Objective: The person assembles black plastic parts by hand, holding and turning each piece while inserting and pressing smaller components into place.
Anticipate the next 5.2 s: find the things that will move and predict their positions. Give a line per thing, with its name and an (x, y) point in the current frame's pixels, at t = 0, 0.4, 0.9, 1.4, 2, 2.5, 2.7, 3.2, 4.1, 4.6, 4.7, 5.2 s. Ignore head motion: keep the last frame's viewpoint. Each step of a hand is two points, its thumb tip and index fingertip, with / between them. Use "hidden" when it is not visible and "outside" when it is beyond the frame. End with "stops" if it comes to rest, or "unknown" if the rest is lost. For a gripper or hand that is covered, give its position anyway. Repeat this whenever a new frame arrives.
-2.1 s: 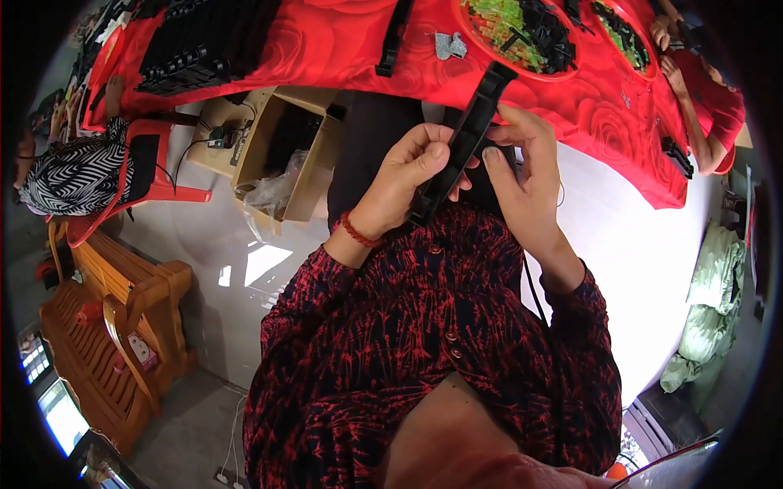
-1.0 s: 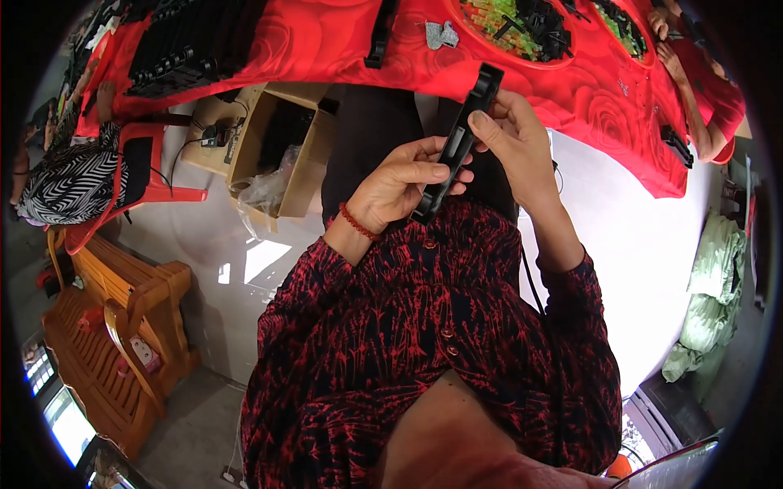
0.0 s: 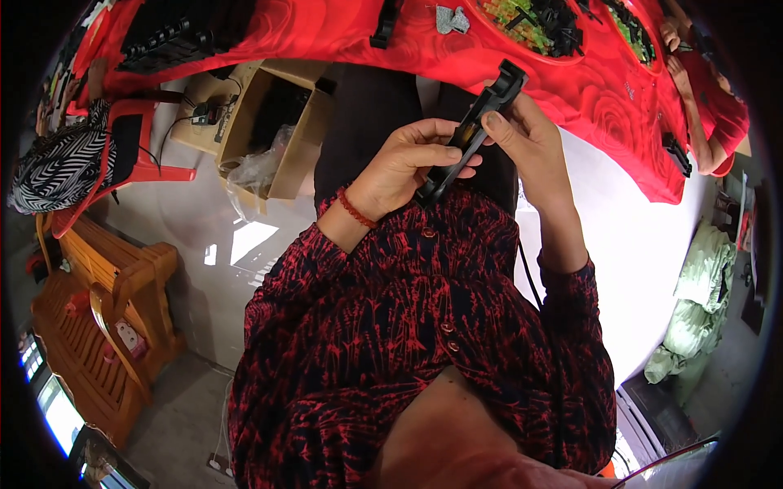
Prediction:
left hand: (456, 154)/(466, 130) (463, 158)/(470, 134) (467, 159)/(473, 138) (469, 162)/(462, 132) (465, 160)/(452, 123) (460, 170)/(447, 145) (462, 172)/(449, 148) (459, 169)/(448, 150) (449, 153)/(448, 124) (454, 142)/(455, 135) (457, 142)/(465, 143) (455, 138)/(472, 138)
right hand: (488, 115)/(483, 104) (495, 117)/(489, 91) (490, 120)/(485, 93) (476, 130)/(489, 88) (475, 131)/(505, 88) (497, 140)/(483, 129) (499, 156)/(486, 145) (492, 123)/(481, 94) (488, 90)/(466, 60) (472, 87)/(458, 59) (465, 87)/(453, 60) (466, 92)/(452, 57)

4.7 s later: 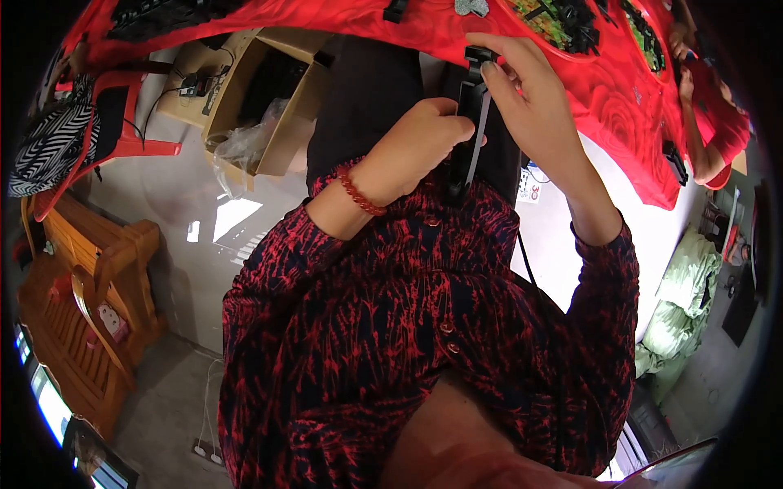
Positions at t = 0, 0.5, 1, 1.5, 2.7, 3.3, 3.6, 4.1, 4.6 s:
long black plastic housing: (470, 123) (470, 121) (475, 124) (486, 122) (469, 120) (468, 119) (470, 113) (464, 113) (460, 102)
left hand: (467, 127)/(474, 128) (467, 123)/(483, 124) (469, 128)/(471, 135) (475, 104)/(488, 124) (447, 108)/(468, 118) (446, 107)/(461, 121) (443, 105)/(455, 118) (442, 106)/(456, 121) (438, 92)/(456, 109)
right hand: (486, 71)/(475, 42) (485, 77)/(475, 39) (490, 93)/(488, 50) (495, 96)/(505, 43) (498, 112)/(498, 99) (470, 129)/(476, 121) (469, 140)/(474, 127) (479, 140)/(481, 127) (466, 119)/(472, 111)

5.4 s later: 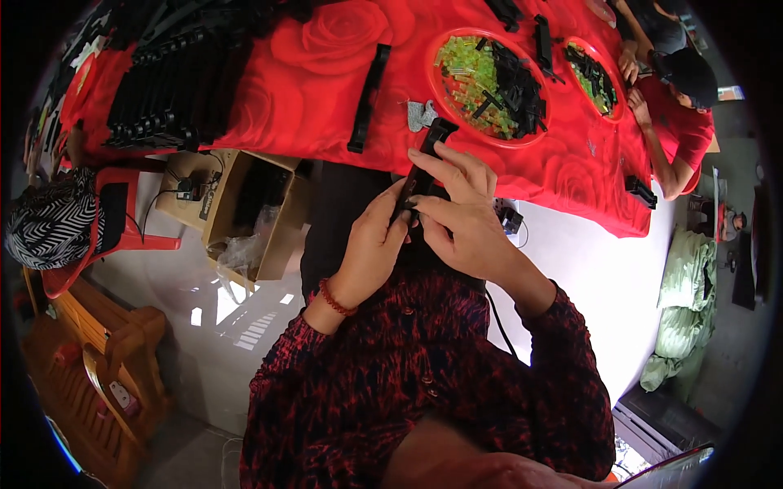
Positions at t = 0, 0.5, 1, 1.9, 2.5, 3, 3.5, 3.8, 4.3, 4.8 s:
long black plastic housing: (415, 186) (415, 176) (424, 187) (432, 200) (436, 198) (436, 209) (440, 211) (451, 221) (454, 256) (434, 232)
left hand: (406, 216)/(408, 180) (412, 191)/(415, 180) (417, 201)/(422, 192) (430, 206)/(440, 208) (437, 197)/(440, 206) (435, 213)/(441, 217) (442, 214)/(447, 218) (449, 224)/(449, 220) (458, 250)/(458, 248) (435, 229)/(442, 234)
right hand: (432, 215)/(423, 206) (462, 186)/(448, 165) (449, 122)/(446, 99) (466, 108)/(429, 116) (481, 114)/(448, 124) (472, 136)/(443, 145) (478, 134)/(448, 144) (496, 141)/(473, 164) (505, 191)/(486, 212) (467, 156)/(444, 168)

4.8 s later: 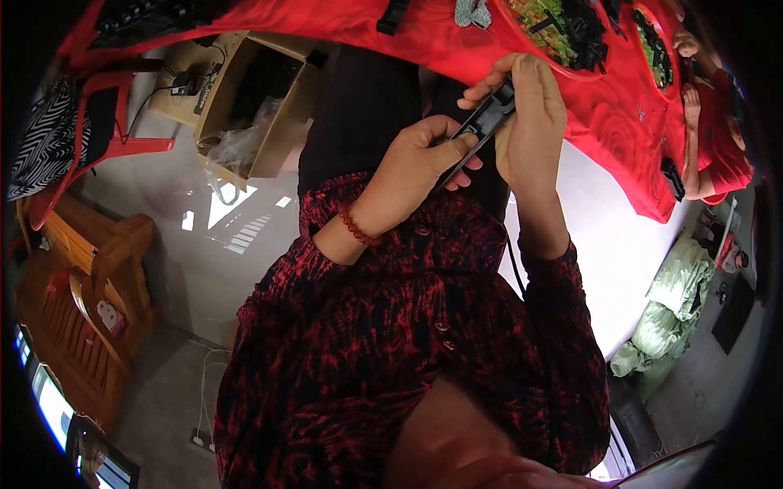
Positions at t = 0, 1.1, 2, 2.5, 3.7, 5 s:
long black plastic housing: (470, 138) (441, 169) (446, 180) (455, 147) (457, 106) (467, 117)
left hand: (470, 135)/(475, 145) (448, 166)/(457, 170) (445, 182)/(461, 185) (456, 129)/(470, 149) (460, 119)/(454, 104) (464, 123)/(461, 111)
right hand: (531, 59)/(497, 67) (487, 175)/(463, 129) (490, 173)/(461, 142) (491, 137)/(483, 85) (458, 129)/(488, 52) (464, 137)/(483, 70)

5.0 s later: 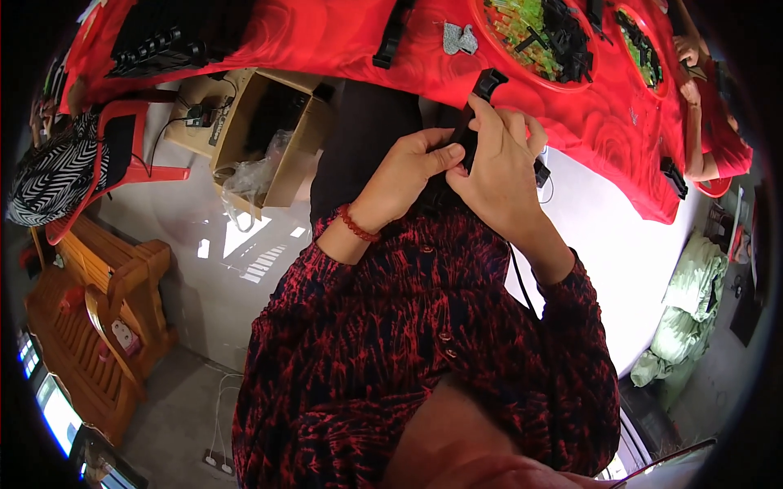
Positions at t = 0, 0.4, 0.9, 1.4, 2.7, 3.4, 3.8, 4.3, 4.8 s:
long black plastic housing: (462, 142) (462, 145) (458, 133) (465, 152) (461, 186) (471, 194) (476, 196) (445, 156) (454, 103)
left hand: (460, 147)/(458, 136) (456, 144)/(459, 139) (440, 133)/(458, 130) (441, 147)/(472, 154) (463, 182)/(476, 180) (476, 192)/(483, 188) (476, 194)/(483, 179) (439, 158)/(449, 147) (381, 120)/(367, 105)
right hand: (461, 161)/(471, 97) (472, 162)/(465, 104) (490, 150)/(489, 100) (544, 97)/(544, 65) (535, 152)/(507, 103) (570, 128)/(508, 107) (572, 140)/(519, 115) (497, 130)/(483, 109) (534, 135)/(535, 117)

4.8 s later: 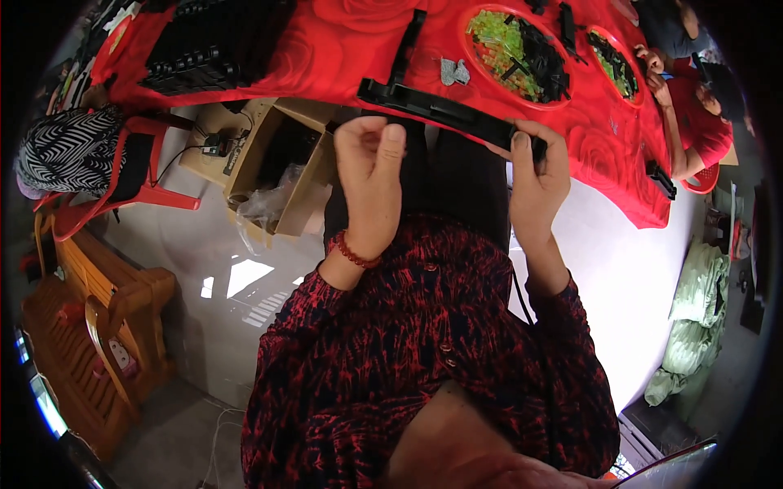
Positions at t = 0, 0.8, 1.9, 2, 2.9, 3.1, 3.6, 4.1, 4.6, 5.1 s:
long black plastic housing: (453, 116) (398, 131) (402, 141) (402, 140) (405, 144) (407, 145) (410, 149) (436, 137) (445, 138) (442, 137)
left hand: (394, 131)/(381, 121) (343, 99)/(403, 93) (359, 113)/(415, 112) (358, 114)/(414, 112) (367, 119)/(420, 117) (369, 118)/(417, 118) (376, 113)/(431, 119) (439, 142)/(437, 126) (441, 164)/(434, 144) (435, 164)/(430, 151)
right hand: (520, 136)/(519, 122) (459, 176)/(454, 119) (443, 187)/(434, 140) (441, 186)/(435, 139) (436, 191)/(433, 153) (434, 193)/(429, 154) (438, 196)/(455, 146) (442, 189)/(441, 178) (440, 188)/(441, 174) (436, 190)/(439, 178)

